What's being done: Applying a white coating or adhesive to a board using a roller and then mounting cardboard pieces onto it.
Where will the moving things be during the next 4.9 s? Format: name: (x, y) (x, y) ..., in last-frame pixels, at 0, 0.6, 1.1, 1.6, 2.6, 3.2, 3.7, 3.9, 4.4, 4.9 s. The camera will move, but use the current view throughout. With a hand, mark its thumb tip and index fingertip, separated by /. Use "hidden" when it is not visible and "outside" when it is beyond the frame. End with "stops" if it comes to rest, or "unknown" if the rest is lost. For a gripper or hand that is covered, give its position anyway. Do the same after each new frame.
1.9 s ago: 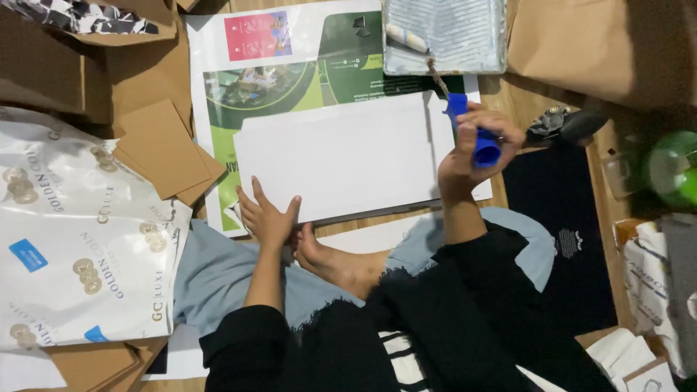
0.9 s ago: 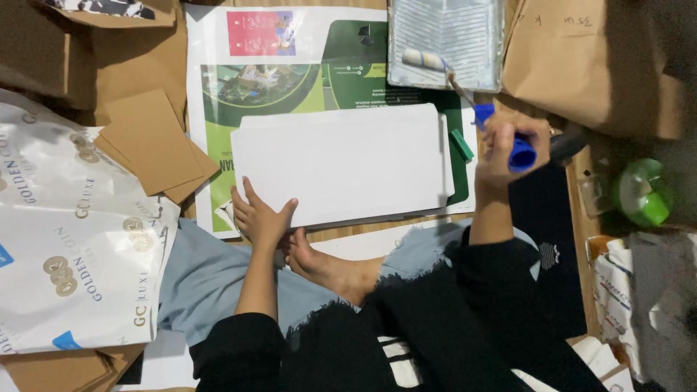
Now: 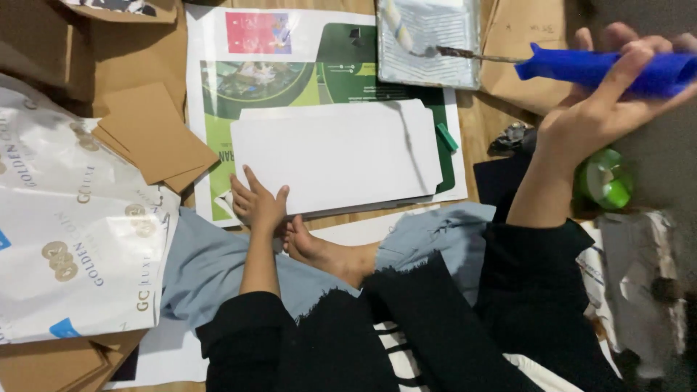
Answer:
paint roller with blue handle: (516, 62) (465, 127) (429, 116) (351, 117) (486, 116) (506, 170) (439, 178) (446, 194) (446, 201) (463, 181)
left hand: (285, 185)/(242, 168) (281, 188)/(241, 168) (240, 196)/(235, 186) (233, 207)/(242, 193) (243, 205)/(237, 192) stops
right hand: (631, 63)/outside (516, 75)/(526, 76) (470, 51)/(470, 65) (390, 67)/(394, 80) (527, 83)/(539, 91) (573, 150)/(558, 154) (453, 220)/(454, 221) (463, 226)/(463, 229) (464, 231)/(462, 239) (484, 208)/(484, 213)

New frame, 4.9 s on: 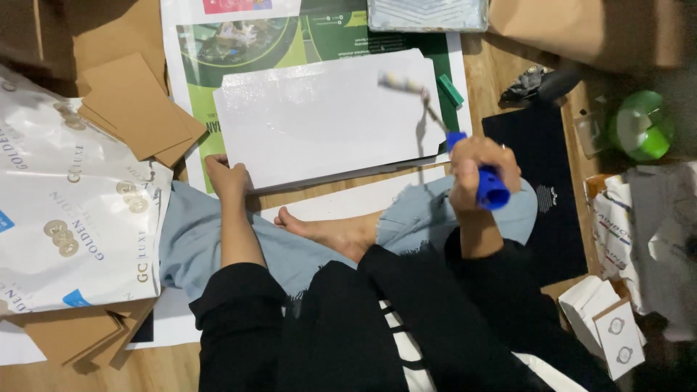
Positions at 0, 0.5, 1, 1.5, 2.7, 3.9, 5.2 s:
paint roller with blue handle: (445, 131) (461, 106) (471, 105) (491, 167) (490, 117) (427, 29) (440, 31)
right hand: (468, 160)/(471, 166) (495, 128)/(496, 133) (503, 126)/(509, 131) (552, 178)/(557, 193) (546, 54)/(550, 75) (429, 35)/(439, 30) (454, 53)/(461, 47)

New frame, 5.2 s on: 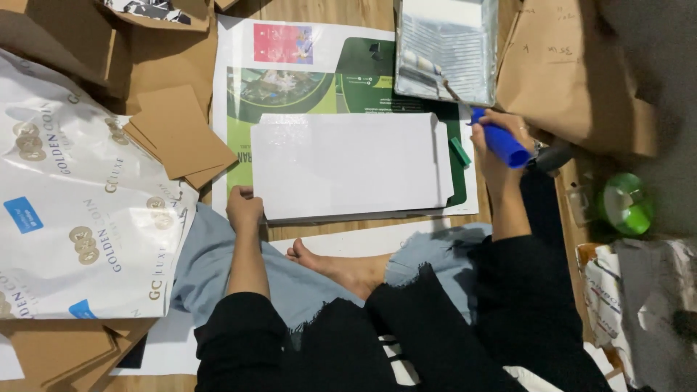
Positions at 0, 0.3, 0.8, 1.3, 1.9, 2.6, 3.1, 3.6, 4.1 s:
paint roller with blue handle: (466, 107) (553, 177) (445, 203) (431, 200) (394, 193) (346, 186) (314, 179) (299, 211) (288, 206)
left hand: (253, 203)/(251, 191) (253, 202)/(253, 191) (252, 202)/(252, 191) (250, 193)/(254, 188) (245, 186)/(253, 185) (177, 201)/(189, 186) (172, 195)/(186, 178) (177, 194)/(189, 178) (178, 197)/(190, 182)
right hand: (476, 125)/(483, 121) (660, 169)/(642, 176) (495, 172)/(501, 180) (482, 166)/(483, 182) (436, 157)/(444, 162) (385, 145)/(392, 152) (339, 184)/(360, 167) (326, 245)/(339, 256) (305, 234)/(314, 242)

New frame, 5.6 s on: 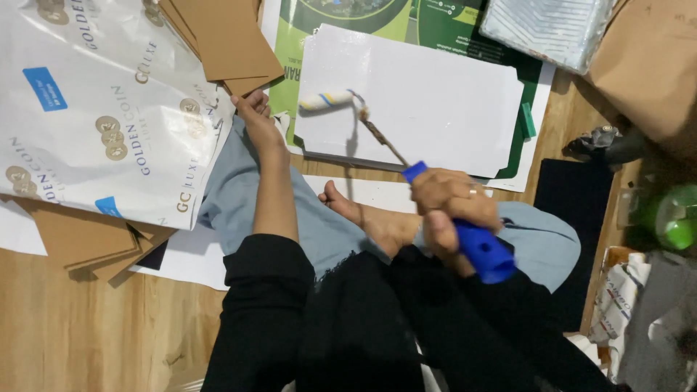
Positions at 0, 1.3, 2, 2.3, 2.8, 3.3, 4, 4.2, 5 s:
paint roller with blue handle: (403, 162) (535, 138) (562, 142) (563, 173) (572, 193) (592, 201) (501, 187) (513, 192) (655, 226)
left hand: (232, 98)/(261, 94) (287, 102)/(289, 104) (296, 101)/(299, 113) (295, 103)/(299, 114) (291, 105)/(292, 112) (289, 111)/(295, 125) (291, 131)/(290, 122) stops
right hand: (430, 214)/(431, 227) (575, 150)/(573, 168) (602, 150)/(599, 168) (618, 179)/(618, 200) (640, 208)/(640, 229) outside (596, 166)/(600, 178) (604, 173)/(611, 184) outside

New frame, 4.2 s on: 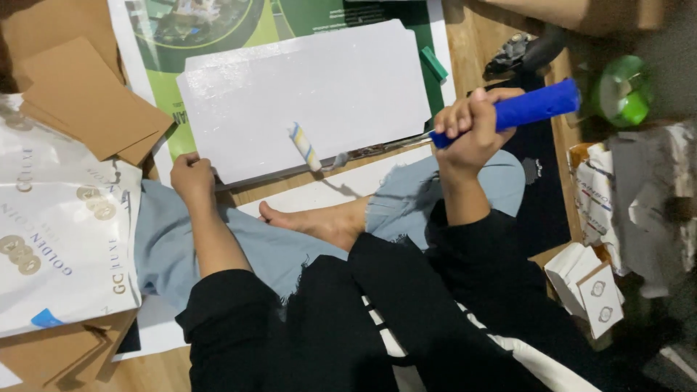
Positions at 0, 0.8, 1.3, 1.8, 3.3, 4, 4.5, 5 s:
paint roller with blue handle: (425, 139) (568, 119) (556, 101) (578, 82) (453, 24) (440, 54) stops
brown rectangular cardboard piece: (89, 98) (89, 98) (89, 98) (89, 98) (89, 98) (81, 95) (75, 88) (83, 95)
left hand: (202, 166)/(198, 158) (198, 170)/(198, 158) (201, 167)/(201, 159) (201, 167)/(201, 160) (192, 166)/(187, 145) (144, 123)/(68, 127) (129, 119)/(52, 115) (166, 106)/(74, 104)
right hand: (476, 90)/(487, 99) (655, 89)/(640, 110) (635, 63)/(653, 66) (662, 35)/(639, 65) (470, 53)/(491, 41) (507, 90)/(516, 86) (492, 81)/(498, 77) (483, 81)/(491, 79)

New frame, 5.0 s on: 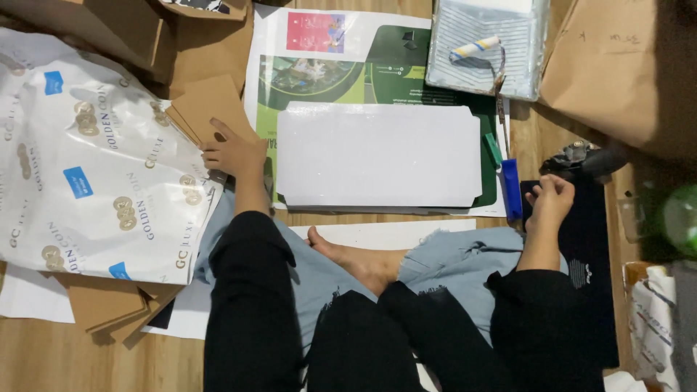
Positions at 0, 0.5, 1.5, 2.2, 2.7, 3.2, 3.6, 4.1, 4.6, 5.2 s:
brown rectangular cardboard piece: (216, 117) (391, 163) (376, 190) (467, 153) (453, 151) stops
left hand: (270, 138)/(210, 122) (354, 222)/(376, 189) (380, 210)/(368, 201) (403, 182)/(403, 169) (428, 177)/(431, 160) (430, 175)/(431, 158) (427, 179)/(432, 159) (396, 176)/(417, 152) (403, 183)/(414, 184) (413, 189)/(427, 189)
right hand: (543, 179)/(551, 179) (405, 196)/(408, 172) (389, 216)/(407, 183) (461, 163)/(499, 132) (454, 161)/(479, 135) (453, 160)/(478, 134) (452, 161)/(477, 134) (452, 161)/(477, 135) stops

